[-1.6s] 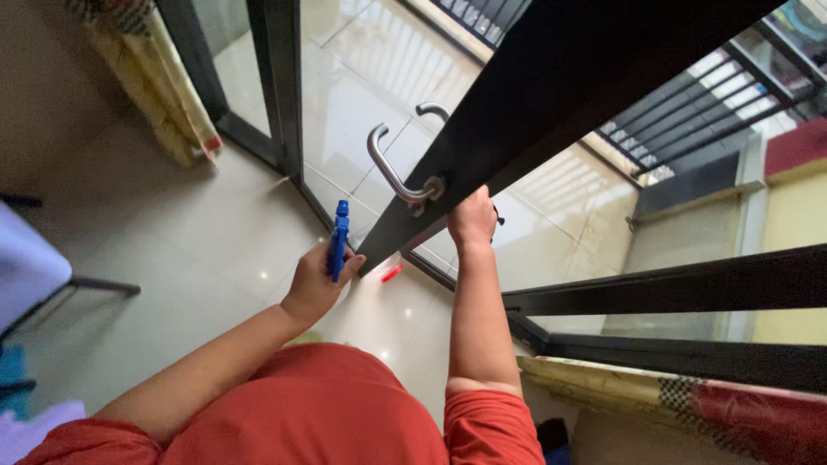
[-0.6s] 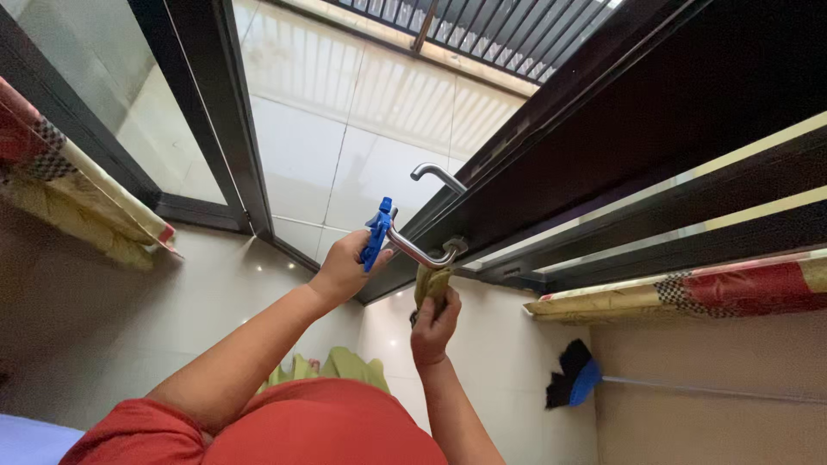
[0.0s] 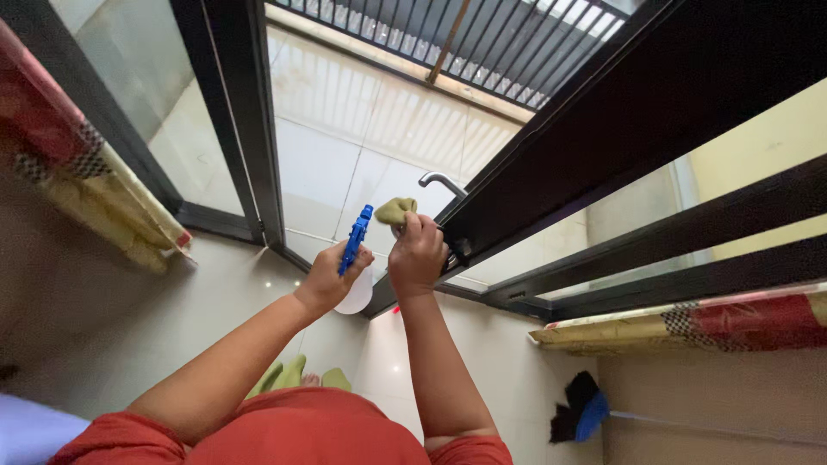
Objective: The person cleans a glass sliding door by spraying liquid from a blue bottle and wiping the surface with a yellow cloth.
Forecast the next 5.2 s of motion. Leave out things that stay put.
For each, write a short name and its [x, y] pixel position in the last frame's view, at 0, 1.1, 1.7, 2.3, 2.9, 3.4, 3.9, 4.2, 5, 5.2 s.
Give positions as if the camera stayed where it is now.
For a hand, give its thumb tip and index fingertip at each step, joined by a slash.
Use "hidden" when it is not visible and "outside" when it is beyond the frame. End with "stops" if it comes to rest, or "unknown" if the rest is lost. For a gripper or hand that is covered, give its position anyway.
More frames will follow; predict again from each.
blue-topped spray bottle: [354, 253] [278, 177] [317, 213] [249, 134] [338, 148] [327, 198] [280, 219] [317, 249] [281, 236] [282, 239]
yellow cloth: [397, 212] [404, 199] [404, 196] stops
black-framed glass door: [388, 168] [371, 147] [366, 141] [373, 142] [380, 150] [381, 150] [377, 148] [368, 148] [358, 144] [359, 144]
left hand: [370, 256]/[366, 257] [294, 168]/[289, 153] [336, 220]/[330, 188] [277, 134]/[251, 106] [364, 139]/[344, 114] [349, 196]/[329, 168] [296, 218]/[277, 201] [330, 254]/[321, 229] [292, 240]/[277, 221] [292, 242]/[281, 229]
right hand: [403, 229]/[408, 211] [411, 207]/[418, 209] [410, 204]/[418, 205] [409, 200]/[416, 202] [410, 200]/[417, 202] [408, 198]/[416, 200] [410, 200]/[417, 201] [406, 201]/[413, 201] [409, 202]/[415, 196] [412, 201]/[418, 196]

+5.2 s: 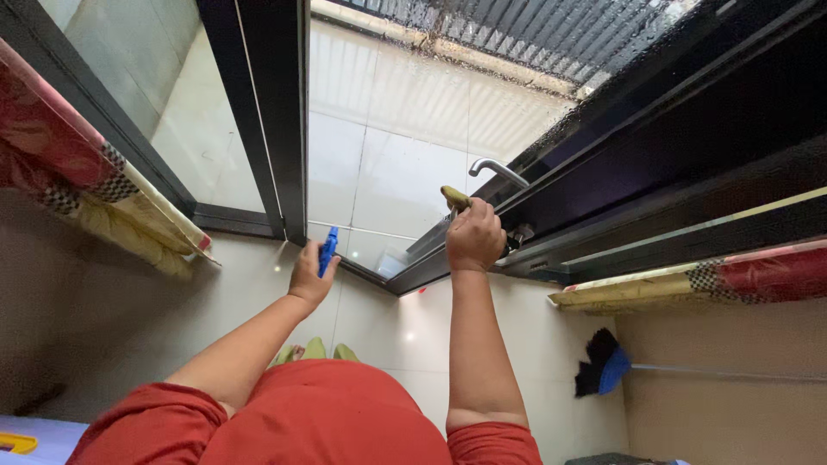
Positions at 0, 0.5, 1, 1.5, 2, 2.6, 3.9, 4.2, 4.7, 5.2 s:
blue-topped spray bottle: [327, 254] [347, 282] [302, 269] [346, 274] [368, 230] [335, 219] [318, 197] [345, 209] [392, 223] [438, 246]
yellow cloth: [455, 199] [455, 196] [453, 190] [449, 188] [554, 174] [487, 171] [426, 186] [644, 133] [540, 214] [605, 233]
black-framed glass door: [411, 155] [410, 154] [413, 155] [413, 152] [432, 156] stops
left hand: [338, 257]/[325, 245] [354, 289]/[347, 273] [311, 275]/[297, 259] [355, 278]/[345, 266] [388, 230]/[375, 201] [348, 220]/[348, 195] [331, 220]/[327, 190] [356, 234]/[353, 216] [405, 246]/[402, 224] [452, 268]/[449, 240]
right hand: [468, 210]/[472, 203] [466, 206]/[471, 200] [463, 202]/[470, 194] [459, 199]/[464, 192] [543, 208]/[562, 185] [451, 161]/[496, 148] [401, 179]/[403, 156] [569, 120]/[642, 111] [513, 219]/[532, 204] [581, 248]/[602, 227]

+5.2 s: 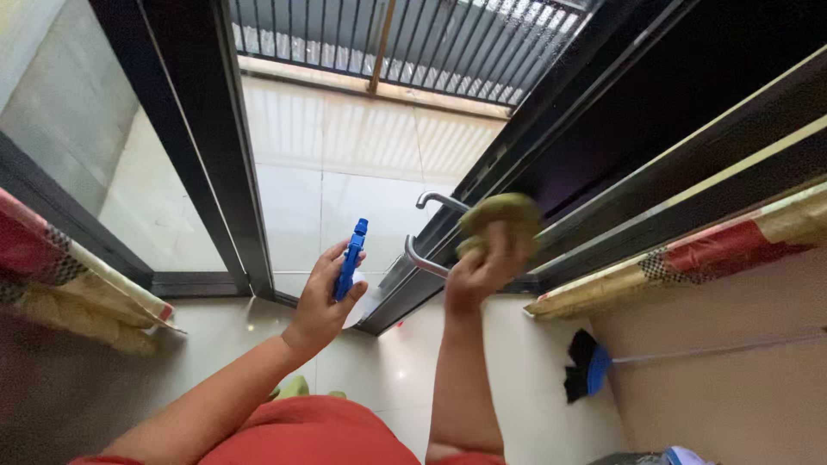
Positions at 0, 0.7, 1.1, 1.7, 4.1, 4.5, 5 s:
blue-topped spray bottle: [350, 265] [301, 261] [283, 241] [262, 214] [277, 239] [288, 242] [288, 243]
yellow cloth: [501, 225] [508, 132] [344, 127] [379, 57] [448, 40] [384, 200] [418, 59]
left hand: [366, 283]/[362, 258] [316, 282]/[315, 261] [295, 266]/[295, 233] [272, 239]/[274, 234] [286, 249]/[282, 248] [297, 253]/[292, 252] [298, 254]/[295, 243]
right hand: [486, 243]/[496, 220] [460, 138]/[507, 113] [313, 127]/[347, 104] [326, 63]/[356, 34] [406, 78]/[443, 50] [364, 192]/[392, 171] [364, 69]/[405, 38]

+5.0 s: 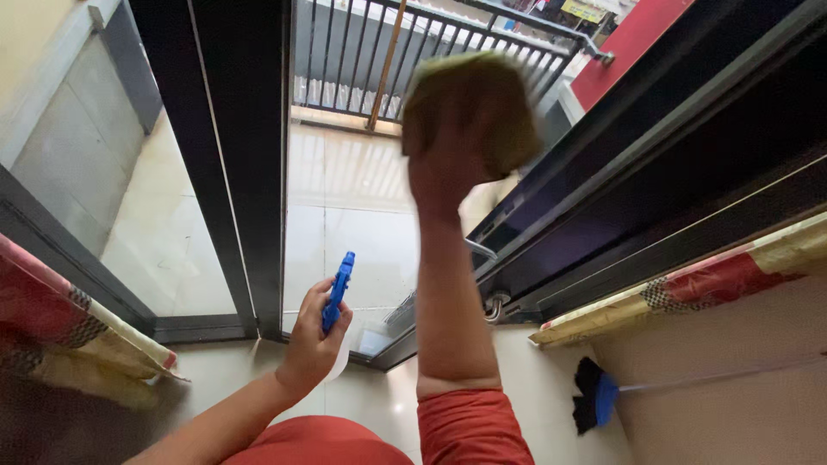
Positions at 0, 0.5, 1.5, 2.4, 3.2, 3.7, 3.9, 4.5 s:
blue-topped spray bottle: [337, 298] [337, 299] [319, 301] [295, 301] [286, 305] [282, 298] [273, 292] [255, 282]
yellow cloth: [472, 114] [516, 215] [602, 21] [551, 174] [493, 132] [365, 238] [368, 109] [326, 201]
left hand: [349, 310]/[342, 297] [346, 318]/[334, 282] [331, 318]/[317, 284] [313, 320]/[298, 292] [303, 323]/[288, 294] [296, 314]/[282, 288] [288, 310]/[272, 281] [270, 300]/[262, 286]
right hand: [415, 124]/[460, 95] [472, 200]/[518, 195] [501, 13]/outside [487, 166]/[549, 166] [415, 130]/[470, 117] [332, 245]/[335, 219] [311, 135]/[330, 94] [308, 218]/[299, 193]

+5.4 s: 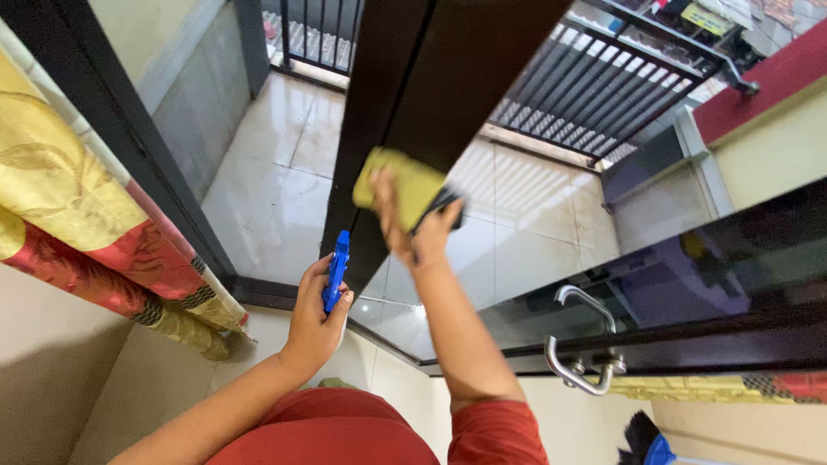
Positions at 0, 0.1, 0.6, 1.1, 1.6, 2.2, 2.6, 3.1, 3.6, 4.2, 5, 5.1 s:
blue-topped spray bottle: [336, 275] [340, 274] [392, 293] [453, 331] [449, 341] [448, 339] [430, 328] [398, 313] [389, 312] [397, 314] [349, 300] [348, 300]
yellow cloth: [406, 189] [467, 149] [466, 280] [743, 312] [732, 308] [648, 330] [717, 205] [663, 298] [513, 278] [534, 293] [457, 306] [456, 305]
left hand: [348, 293]/[343, 287] [352, 294]/[347, 287] [401, 314]/[394, 290] [460, 354]/[454, 330] [458, 364]/[453, 352] [457, 364]/[449, 342] [440, 350]/[431, 323] [413, 332]/[403, 303] [403, 332]/[395, 307] [408, 338]/[400, 310] [365, 320]/[355, 304] [363, 320]/[354, 304]
right hand: [422, 201]/[394, 175] [452, 168]/[434, 141] [435, 276]/[456, 258] [667, 283]/[753, 302] [666, 272]/[750, 296] [615, 295]/[683, 319] [628, 194]/[680, 169] [604, 255]/[680, 283] [476, 258]/[521, 258] [494, 267]/[541, 282] [472, 305]/[463, 290] [465, 299]/[456, 284]

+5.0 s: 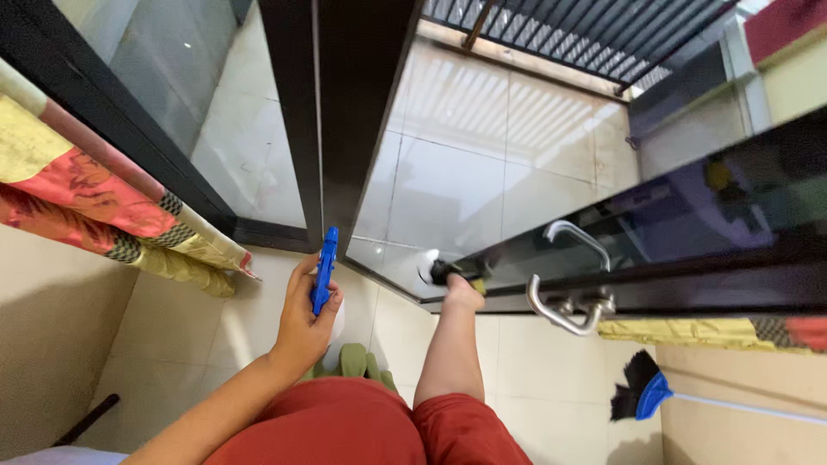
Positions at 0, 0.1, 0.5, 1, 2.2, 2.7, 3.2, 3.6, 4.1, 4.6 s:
blue-topped spray bottle: [324, 274] [324, 274] [334, 262] [360, 241] [382, 260] [457, 314] [492, 344] [493, 358] [468, 346] [375, 319]
yellow cloth: [456, 275] [456, 275] [393, 242] [396, 203] [514, 302] [500, 307] [506, 309] [637, 348] [568, 289] [474, 239]
left hand: [340, 296]/[330, 278] [338, 296]/[330, 277] [344, 282]/[339, 268] [369, 263]/[365, 241] [389, 282]/[386, 270] [459, 339]/[458, 323] [495, 371]/[494, 351] [498, 380]/[498, 360] [474, 373]/[472, 351] [385, 342]/[380, 320]
right hand: [472, 275]/[464, 258] [465, 269]/[458, 252] [437, 236]/[420, 221] [443, 218]/[426, 195] [544, 324]/[540, 314] [535, 311]/[537, 302] [527, 315]/[527, 298] [635, 352]/[655, 347] [564, 298]/[584, 285] [457, 250]/[453, 221]

